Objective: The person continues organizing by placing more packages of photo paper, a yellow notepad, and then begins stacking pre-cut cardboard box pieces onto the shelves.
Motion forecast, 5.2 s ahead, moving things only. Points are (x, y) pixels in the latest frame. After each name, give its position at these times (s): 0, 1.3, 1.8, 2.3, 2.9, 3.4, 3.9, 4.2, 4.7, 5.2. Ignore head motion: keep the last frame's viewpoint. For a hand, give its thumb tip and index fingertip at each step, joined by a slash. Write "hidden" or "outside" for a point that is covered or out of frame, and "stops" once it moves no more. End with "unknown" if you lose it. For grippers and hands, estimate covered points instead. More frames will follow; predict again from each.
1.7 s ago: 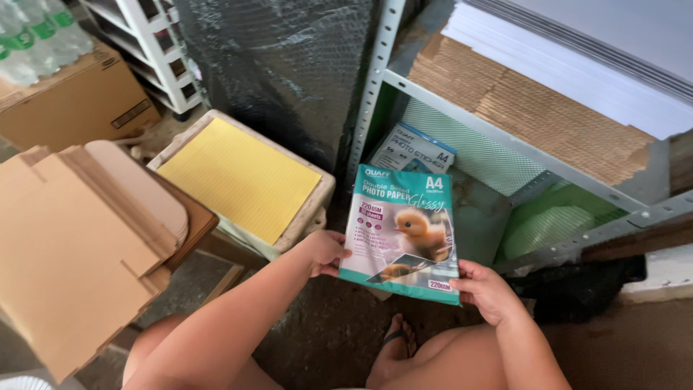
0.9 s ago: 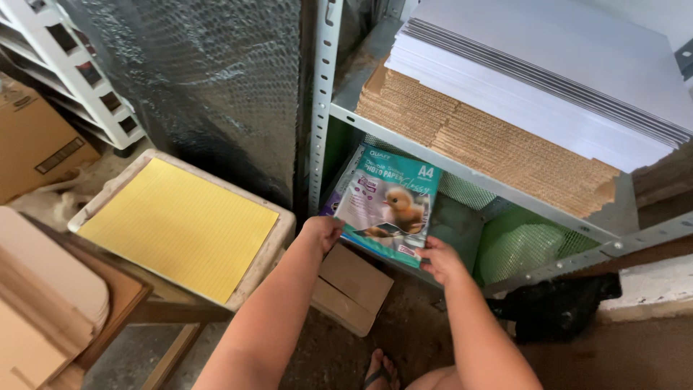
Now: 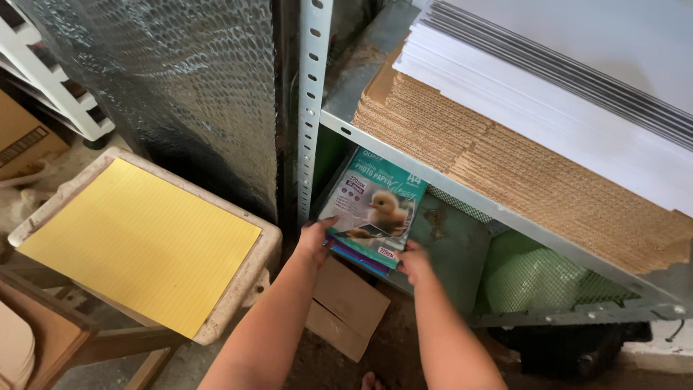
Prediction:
teal A4 photo paper pack with duckling picture: (375, 206) (353, 240) stops
yellow lined notepad: (141, 245) (141, 245) (141, 245) (141, 245) (140, 261) (147, 250) (147, 257) (154, 270) (198, 302) (209, 321)
left hand: (343, 211)/(318, 219) (208, 289)/(198, 276) (189, 330)/(154, 334) (190, 346)/(186, 348) (178, 352)/(180, 356) (179, 339)/(174, 333) (153, 349)/(126, 334) (172, 358)/(134, 349) outside outside/(145, 389)
right hand: (391, 251)/(404, 238) (341, 266)/(344, 250) (202, 346)/(198, 321) (195, 376)/(192, 329) (191, 370)/(184, 332) (202, 353)/(183, 329) (209, 341)/(192, 324) (266, 271)/(282, 257) (283, 299)/(281, 288) (290, 341)/(285, 327)

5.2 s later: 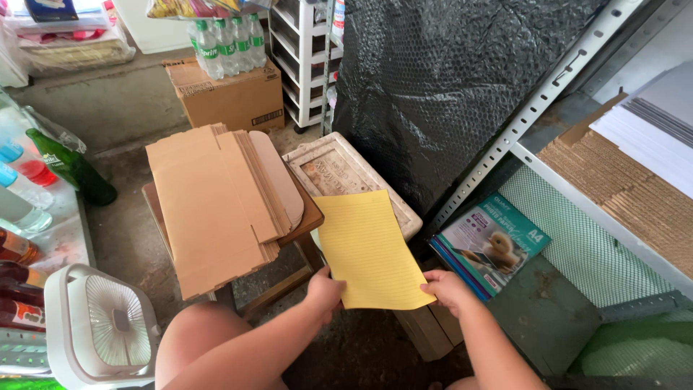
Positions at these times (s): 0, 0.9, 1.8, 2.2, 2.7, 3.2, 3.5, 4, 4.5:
yellow lined notepad: (370, 251) (432, 288) (523, 300) (524, 262) (512, 241) (496, 236) stops
left hand: (338, 286)/(334, 266) (388, 279)/(400, 256) (481, 290)/(492, 271) (478, 252)/(474, 238) (464, 235)/(459, 228) (457, 238)/(446, 232) (463, 240)/(444, 230) (463, 247)/(440, 235) (459, 252)/(437, 237)
right hand: (422, 287)/(418, 279) (483, 334)/(476, 318) (560, 372)/(561, 358) (541, 324)/(552, 319) (520, 291)/(530, 290) (501, 285)/(510, 286) (497, 283)/(504, 286) (496, 289)/(507, 283) (499, 290)/(509, 285)

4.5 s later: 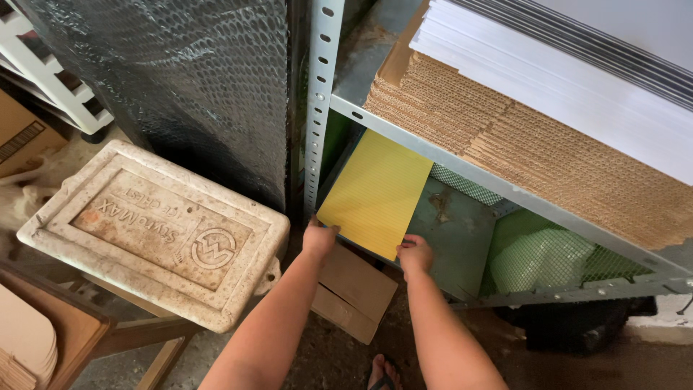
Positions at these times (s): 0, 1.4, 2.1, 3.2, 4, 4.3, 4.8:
small brown cardboard box: (354, 292) (354, 292) (359, 296) (366, 300) (279, 286) (222, 267) (209, 245)
left hand: (344, 227)/(315, 215) (321, 277)/(306, 272) (337, 279)/(326, 273) (342, 298)/(317, 292) (223, 313)/(205, 304) (158, 343)/(124, 316) (180, 324)/(128, 292)
right hand: (399, 249)/(407, 237) (380, 291)/(390, 312) (390, 288)/(381, 314) (407, 302)/(394, 325) (270, 326)/(307, 316) (192, 273)/(247, 255) (189, 241)/(237, 222)

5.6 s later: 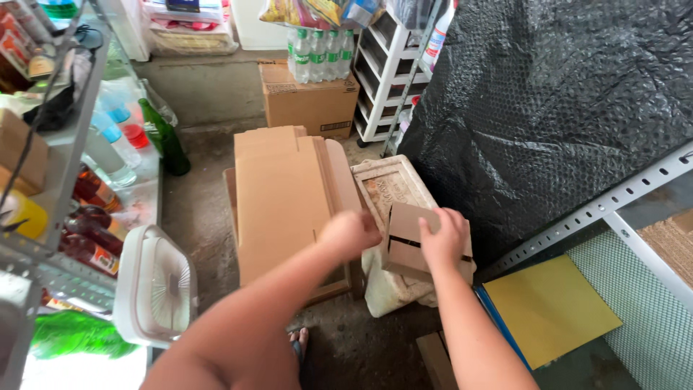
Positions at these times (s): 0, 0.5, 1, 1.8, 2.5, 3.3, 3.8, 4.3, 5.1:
left hand: (385, 239)/(373, 235) (302, 215)/(296, 195) (298, 214)/(295, 195) (298, 214)/(296, 194) (305, 211)/(301, 193) (307, 213)/(302, 193) (309, 214)/(300, 194) stops
right hand: (421, 220)/(434, 210) (321, 239)/(328, 211) (317, 234)/(329, 215) (324, 232)/(330, 216) (334, 229)/(333, 215) (335, 230)/(336, 215) (327, 230)/(356, 200) (327, 227)/(355, 205) (329, 230)/(353, 207)

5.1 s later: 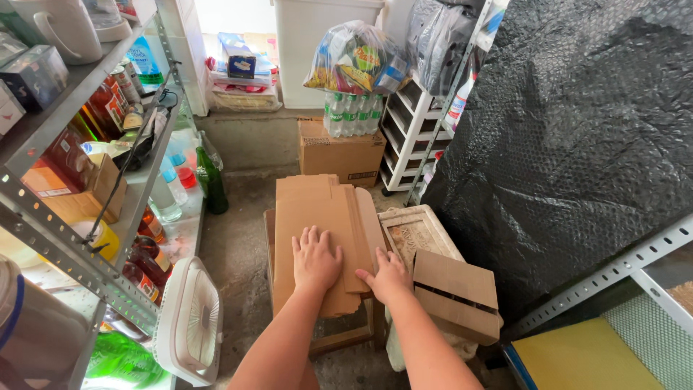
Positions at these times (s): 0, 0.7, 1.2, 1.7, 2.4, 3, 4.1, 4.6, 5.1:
right hand: (355, 268)/(378, 248) (355, 267)/(379, 249) (355, 268)/(379, 249) (355, 268)/(378, 250) (356, 267)/(378, 249) (355, 267)/(378, 249) (375, 257)/(391, 251) stops

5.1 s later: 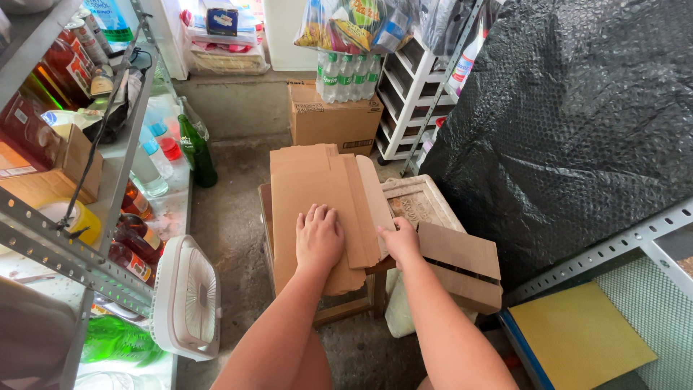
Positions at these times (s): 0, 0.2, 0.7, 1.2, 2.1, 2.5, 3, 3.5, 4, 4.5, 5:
stack of flat pre-cut cardboard box pieces: (326, 217) (326, 217) (326, 217) (326, 217) (327, 217) (352, 220) (363, 226) stops
left hand: (337, 225)/(335, 212) (337, 225)/(334, 213) (338, 224)/(335, 214) (338, 225)/(335, 214) (338, 227)/(334, 217) (364, 235)/(359, 222) (410, 301)/(390, 249) (410, 294)/(394, 249) (406, 288)/(396, 255) (399, 280)/(406, 262) (397, 273)/(406, 262)
right hand: (378, 228)/(391, 224) (377, 226)/(389, 221) (377, 224)/(394, 222) (374, 228)/(384, 220) (379, 229)/(392, 225) (398, 242)/(411, 238) (408, 257)/(418, 255) (411, 261)/(414, 254) stops

